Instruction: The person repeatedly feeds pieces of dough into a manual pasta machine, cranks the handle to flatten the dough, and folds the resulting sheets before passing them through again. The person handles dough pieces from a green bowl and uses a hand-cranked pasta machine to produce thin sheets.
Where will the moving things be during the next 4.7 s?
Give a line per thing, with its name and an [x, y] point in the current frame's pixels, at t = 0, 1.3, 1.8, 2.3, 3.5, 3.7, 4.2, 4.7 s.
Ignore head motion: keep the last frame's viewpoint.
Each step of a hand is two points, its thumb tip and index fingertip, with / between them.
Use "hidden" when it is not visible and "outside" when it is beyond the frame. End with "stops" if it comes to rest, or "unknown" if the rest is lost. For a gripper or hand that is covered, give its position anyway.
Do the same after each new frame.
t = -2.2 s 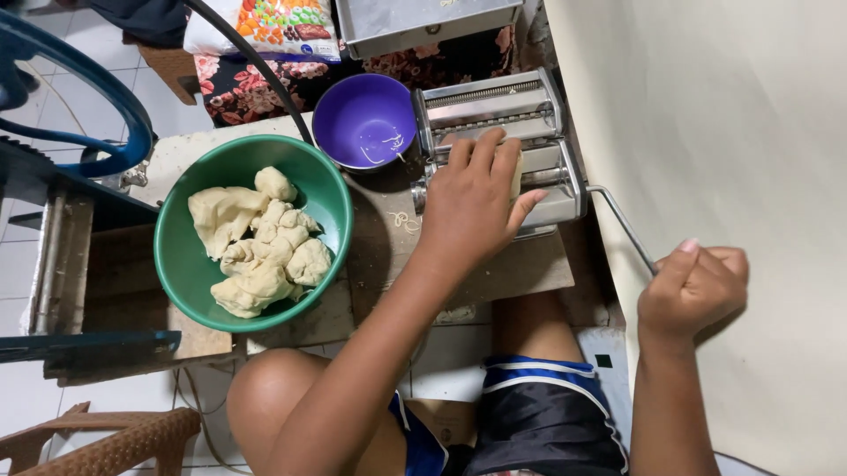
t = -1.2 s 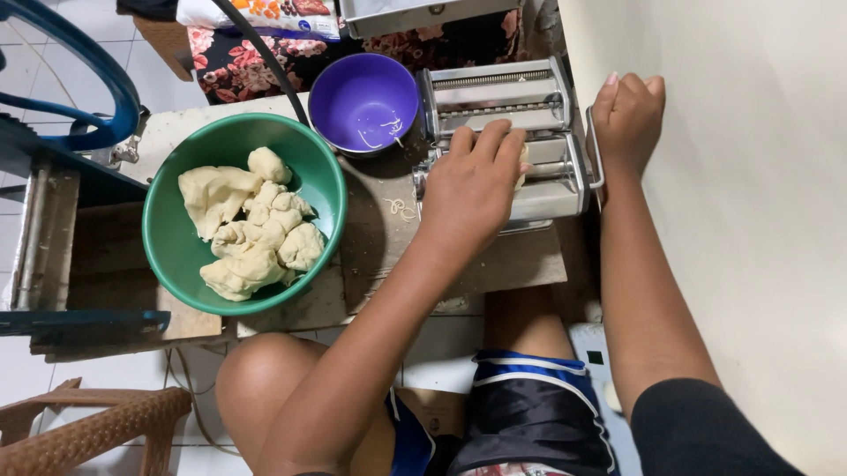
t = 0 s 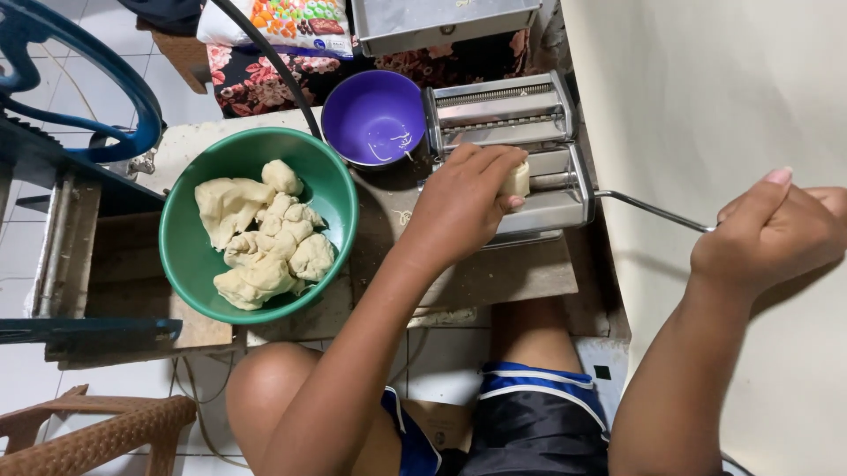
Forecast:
pasta machine crank handle: [668, 216] [672, 181] [669, 183] [655, 155] [601, 219] [618, 241] [676, 171] [599, 180]
left hand: [516, 196]/[522, 157] [529, 199]/[529, 157] [500, 199]/[520, 157] [528, 190]/[517, 148] [535, 190]/[536, 153] [541, 192]/[532, 150] [549, 192]/[533, 148] [546, 186]/[531, 149]
right hand: [791, 181]/[719, 228] [786, 116]/[730, 174] [784, 121]/[727, 176] [762, 68]/[729, 127] [612, 228]/[605, 260] [656, 255]/[635, 283] [819, 121]/[738, 145] [611, 125]/[602, 151]

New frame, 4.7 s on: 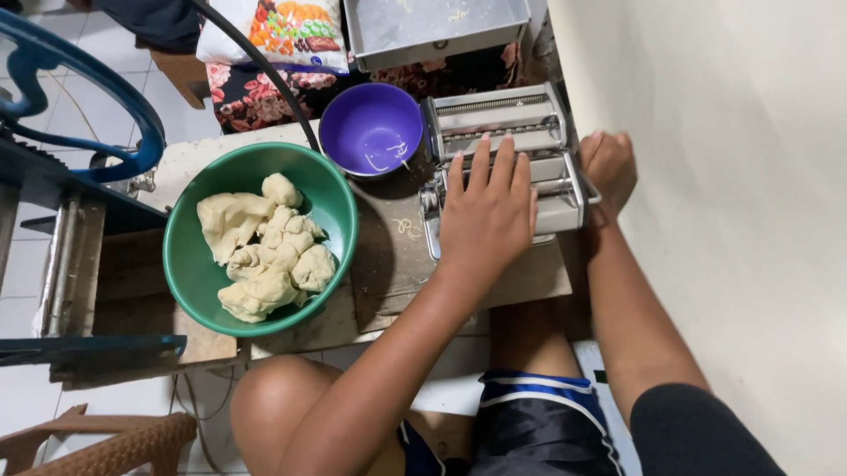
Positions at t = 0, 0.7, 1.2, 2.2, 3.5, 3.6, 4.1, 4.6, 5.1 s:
pasta machine crank handle: [590, 189] [642, 244] [620, 141] [592, 210] [597, 224] [598, 237] stops
flattened dough sheet: hidden [526, 209] hidden hidden hidden hidden hidden [505, 266] [498, 231]
left hand: [540, 197]/[524, 162] [528, 193]/[515, 158] [529, 198]/[517, 159] [524, 203]/[512, 162] [515, 203]/[516, 165] [492, 197]/[517, 173] [482, 187]/[509, 173] [487, 190]/[508, 177] [451, 188]/[512, 190]
right hand: [600, 136]/[593, 161] [745, 252]/[686, 266] [677, 57]/[673, 108] [600, 215]/[597, 239] [607, 240]/[601, 256] [609, 254]/[608, 258] [505, 236]/[524, 249] [504, 265]/[513, 265] [521, 209]/[509, 188]

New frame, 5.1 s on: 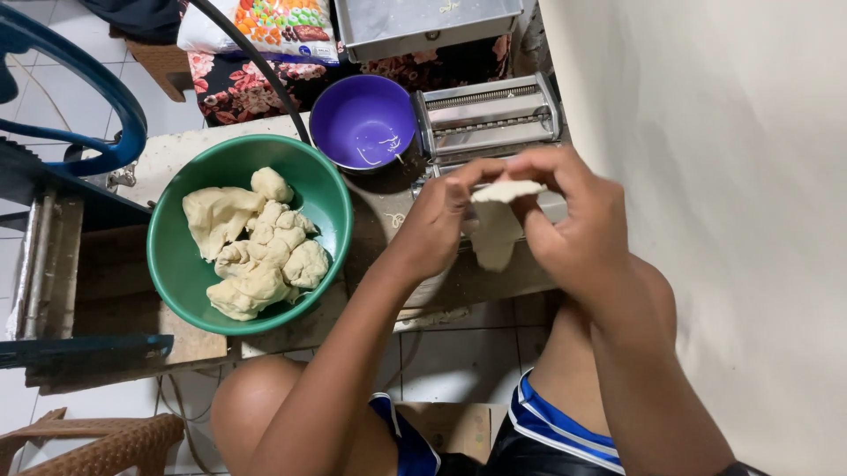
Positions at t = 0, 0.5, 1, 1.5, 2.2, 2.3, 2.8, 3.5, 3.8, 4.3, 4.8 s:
flattened dough sheet: [499, 218] [492, 128] [498, 149] [495, 154] [459, 178] [457, 194] [489, 162] [437, 171] [431, 135] [451, 148] [460, 180]
left hand: [452, 174]/[512, 177] [505, 223]/[515, 190] [504, 247]/[516, 211] [481, 200]/[513, 179] [377, 143]/[444, 128] [384, 142]/[431, 133] [466, 176]/[465, 159] [407, 125]/[408, 107] [405, 110]/[407, 87] [438, 133]/[424, 110] [457, 173]/[444, 152]
right hand: [522, 195]/[510, 174] [504, 30]/[500, 11] [505, 49]/[501, 36] [507, 66]/[498, 52] [541, 202]/[475, 204] [542, 216]/[477, 226] [503, 113]/[495, 113] [499, 229]/[481, 256] [478, 236]/[453, 230] [489, 82]/[418, 120] [417, 173]/[399, 141]

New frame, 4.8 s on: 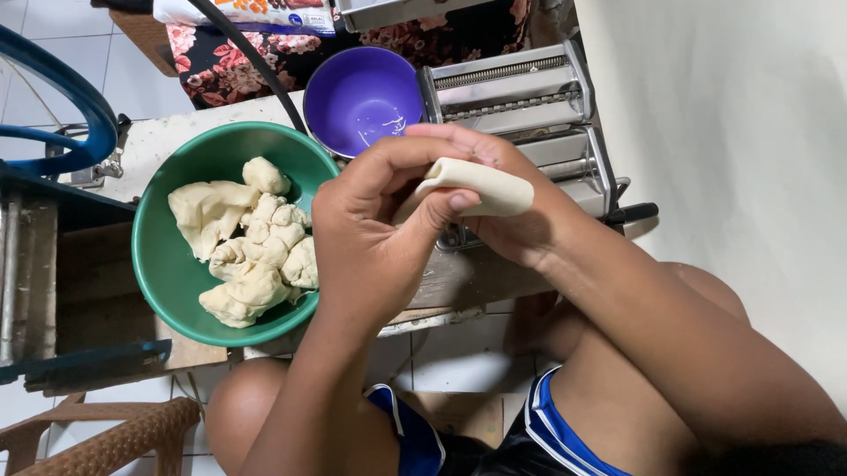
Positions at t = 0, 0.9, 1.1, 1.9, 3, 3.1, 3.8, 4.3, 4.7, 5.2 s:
flattened dough sheet: [476, 188] [459, 114] [460, 113] [462, 118] [452, 160] [447, 158] [459, 153] [466, 155] [454, 163] [434, 151]
left hand: [474, 187]/[458, 160] [457, 162]/[438, 152] [453, 158]/[429, 152] [461, 164]/[453, 165] [454, 181]/[453, 144] [455, 179]/[453, 137] [453, 170]/[451, 139] [476, 193]/[460, 149] [418, 151]/[451, 148] [441, 157]/[427, 149]
right hand: [425, 178]/[403, 135] [478, 130]/[465, 62] [482, 128]/[472, 62] [482, 125]/[471, 60] [457, 151]/[453, 120] [459, 153]/[455, 139] [493, 97]/[438, 63] [442, 145]/[415, 127] [509, 105]/[411, 104] [466, 128]/[421, 89]

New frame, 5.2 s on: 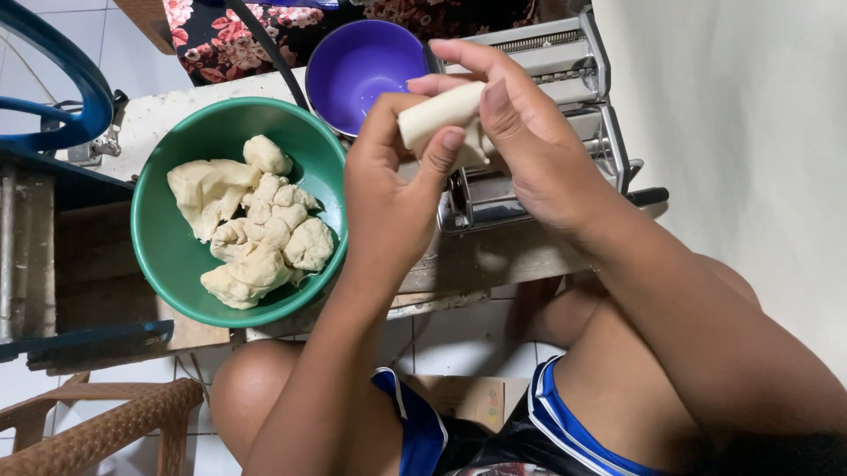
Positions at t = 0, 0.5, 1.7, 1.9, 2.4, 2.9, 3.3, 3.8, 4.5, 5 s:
pasta machine crank handle: [642, 196] hidden [629, 186] [643, 212] [707, 207] [726, 183] [641, 213] [639, 211] [735, 157] [656, 101]
flattened dough sheet: [446, 123] [466, 112] [541, 148] [550, 152] [556, 148] [544, 145] [551, 139] [567, 140] stops
left hand: [454, 129]/[439, 122] [486, 161]/[450, 114] [536, 176]/[540, 136] [532, 168]/[532, 145] [533, 164]/[550, 132] [527, 157]/[545, 137] [552, 157]/[554, 128] [563, 155]/[565, 120] [533, 153]/[548, 140] [552, 166]/[546, 146]
right hand: [484, 94]/[433, 57] [502, 102]/[490, 105] [608, 208]/[617, 228] [642, 230]/[653, 260] [779, 178]/[769, 239] [813, 127]/[791, 195] [651, 223]/[651, 246] [643, 209]/[640, 247] [833, 75]/[803, 154] [700, 33]/[712, 54]

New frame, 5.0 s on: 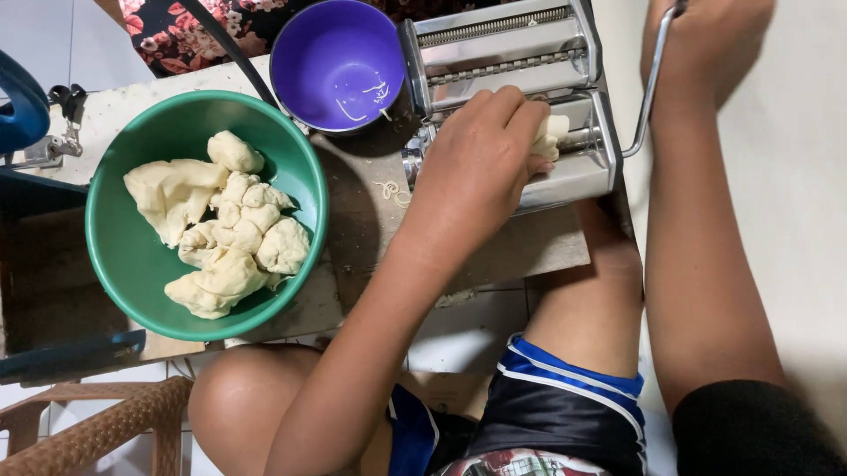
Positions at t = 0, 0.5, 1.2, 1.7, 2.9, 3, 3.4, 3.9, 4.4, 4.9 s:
pasta machine crank handle: [652, 79] [629, 153] [669, 210] [743, 106] [635, 149] [628, 181] [693, 198] [736, 79] [741, 163] [734, 177]
flattened dough sheet: [551, 135] [564, 134] [553, 128] [542, 141] [551, 139] [551, 143] [546, 139] [549, 145] [545, 144] [499, 141]
left hand: [536, 157]/[527, 136] [576, 157]/[537, 139] [569, 132]/[525, 136] [525, 137]/[526, 128] [520, 134]/[523, 143] stops
right hand: [702, 1]/[714, 25] [600, 112]/[610, 126] [699, 246]/[694, 269] [845, 9]/[828, 87] [608, 187]/[623, 194] [618, 211]/[624, 221] [757, 214]/[742, 250] outside/[827, 42] outside/[821, 171] outside/[809, 204]

